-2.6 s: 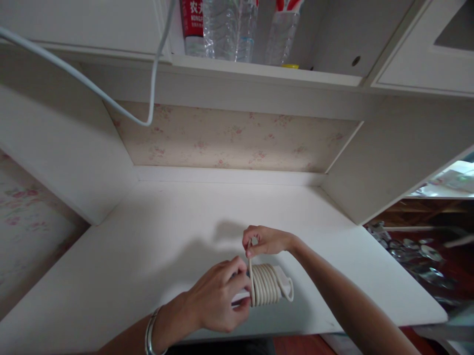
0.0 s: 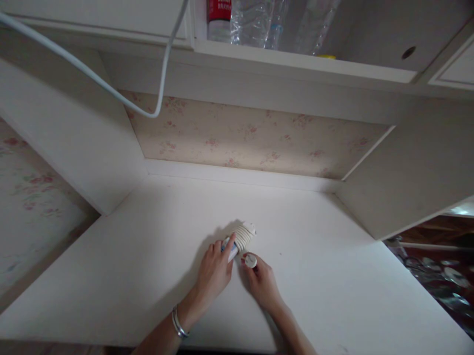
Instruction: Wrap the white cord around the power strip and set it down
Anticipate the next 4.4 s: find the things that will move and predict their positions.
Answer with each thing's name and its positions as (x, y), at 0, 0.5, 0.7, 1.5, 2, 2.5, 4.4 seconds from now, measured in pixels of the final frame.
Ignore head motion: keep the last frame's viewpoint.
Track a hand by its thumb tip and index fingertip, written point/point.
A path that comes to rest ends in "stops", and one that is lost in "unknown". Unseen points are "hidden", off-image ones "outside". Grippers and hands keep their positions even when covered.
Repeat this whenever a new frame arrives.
white power strip with cord: (237, 244) (239, 242) (239, 241) (243, 244) (246, 246) (244, 244) (254, 244)
left hand: (227, 259)/(235, 236) (234, 257)/(237, 234) (234, 257)/(237, 234) (240, 263)/(247, 243) (251, 269)/(253, 252) (252, 270)/(251, 250) (250, 252)/(249, 250)
right hand: (246, 263)/(242, 262) (253, 258)/(250, 260) (254, 251)/(252, 253) (256, 251)/(254, 253) (262, 246)/(264, 243) (258, 238)/(257, 238) (255, 247)/(256, 242)

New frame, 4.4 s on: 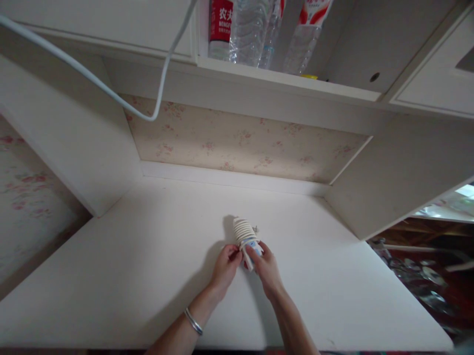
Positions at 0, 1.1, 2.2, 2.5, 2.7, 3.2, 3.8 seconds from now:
white power strip with cord: (247, 244) (249, 248) (246, 251) (247, 255) (247, 257) (248, 260) (241, 259)
left hand: (244, 251)/(243, 250) (252, 254)/(250, 249) (249, 261)/(252, 259) (250, 264)/(254, 258) (241, 266)/(241, 248) (249, 257)/(239, 236) (240, 251)/(249, 260)
right hand: (249, 246)/(249, 242) (256, 255)/(262, 252) (254, 257)/(261, 245) (253, 261)/(255, 257) (254, 263)/(256, 261) (254, 268)/(255, 263) (260, 263)/(255, 271)

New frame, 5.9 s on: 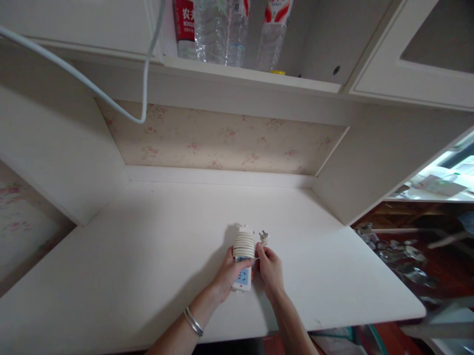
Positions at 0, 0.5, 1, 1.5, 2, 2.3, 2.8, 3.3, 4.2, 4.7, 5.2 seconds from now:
white power strip with cord: (243, 256) (250, 256) (245, 253) (245, 251) (246, 249) (256, 244) (278, 218) (281, 210) (274, 209) (279, 209) (277, 207)
left hand: (253, 260)/(246, 249) (252, 259)/(248, 246) (245, 252)/(242, 245) (242, 251)/(236, 238) (242, 249)/(242, 240) (254, 245)/(252, 236) (272, 223)/(269, 215) (276, 220)/(275, 212) (198, 252)/(202, 246) (206, 249)/(211, 247) (207, 244)/(210, 248)
right hand: (260, 243)/(254, 254) (257, 241)/(253, 253) (255, 245)/(252, 254) (254, 246)/(252, 242) (244, 248)/(254, 239) (257, 242)/(263, 233) (275, 218)/(281, 211) (277, 213)/(282, 207) (275, 216)/(280, 206) (278, 215)/(285, 202) (271, 216)/(277, 206)

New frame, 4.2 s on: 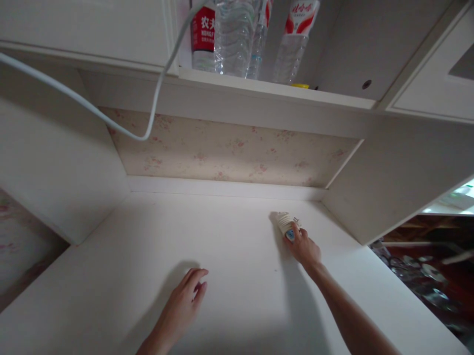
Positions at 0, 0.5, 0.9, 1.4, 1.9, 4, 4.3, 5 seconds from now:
left hand: (205, 283)/(209, 275) (215, 282)/(220, 278) (217, 276)/(219, 279) (225, 263)/(219, 278) stops
right hand: (288, 236)/(293, 224) (291, 235)/(298, 220) (285, 237)/(291, 226) (215, 282)/(212, 299) (216, 284)/(213, 300) unknown

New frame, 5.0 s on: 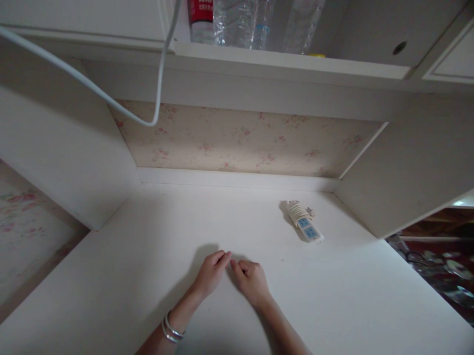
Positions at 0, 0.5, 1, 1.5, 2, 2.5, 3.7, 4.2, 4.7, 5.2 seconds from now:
white power strip with cord: (304, 222) (304, 222) (304, 222) (304, 222) (304, 222) (304, 222) (304, 222) (302, 222) (291, 226) (232, 234)
left hand: (231, 252)/(225, 267) (231, 253)/(226, 267) (231, 254)/(226, 268) (232, 254)/(226, 268) (231, 254)/(226, 268) (231, 254)/(226, 268) (231, 254)/(226, 270) (231, 256)/(225, 271) (230, 254)/(226, 269) (228, 243)/(234, 235)
right hand: (234, 261)/(239, 281) (233, 262)/(237, 281) (233, 263)/(236, 282) (232, 264)/(236, 283) (232, 265)/(237, 283) (232, 265)/(237, 283) (255, 252)/(264, 271) (306, 223)/(314, 224) (298, 223)/(298, 235) (243, 238)/(235, 239)

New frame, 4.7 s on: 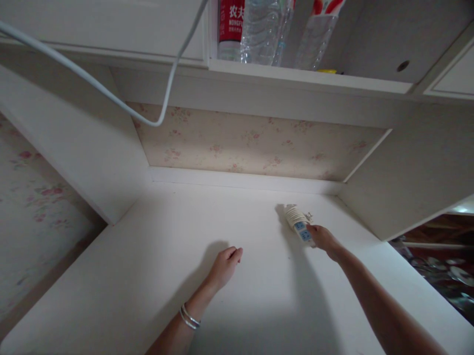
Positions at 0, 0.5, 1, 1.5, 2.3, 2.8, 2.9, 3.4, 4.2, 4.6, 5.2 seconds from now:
white power strip with cord: (299, 225) (247, 229) (242, 239) (237, 240) (225, 262) (210, 290) (201, 268) (179, 304) (182, 247) (225, 280) (182, 252)
left hand: (242, 249)/(238, 263) (242, 237)/(246, 231) (246, 248)/(247, 240) (234, 251)/(236, 243) (211, 274)/(220, 258) (185, 294)/(203, 271) (181, 279)/(195, 258) (149, 295)/(172, 279) (163, 256)/(177, 249) (198, 276)/(211, 266) (166, 259)/(178, 255)
right hand: (306, 223)/(305, 234) (256, 233)/(247, 235) (252, 234)/(253, 231) (254, 228)/(250, 232) (278, 202)/(278, 206) (318, 203)/(317, 204) (328, 203)/(327, 204) (346, 209)/(347, 209) (303, 228)/(307, 231) (218, 254)/(210, 242) (253, 249)/(262, 249)

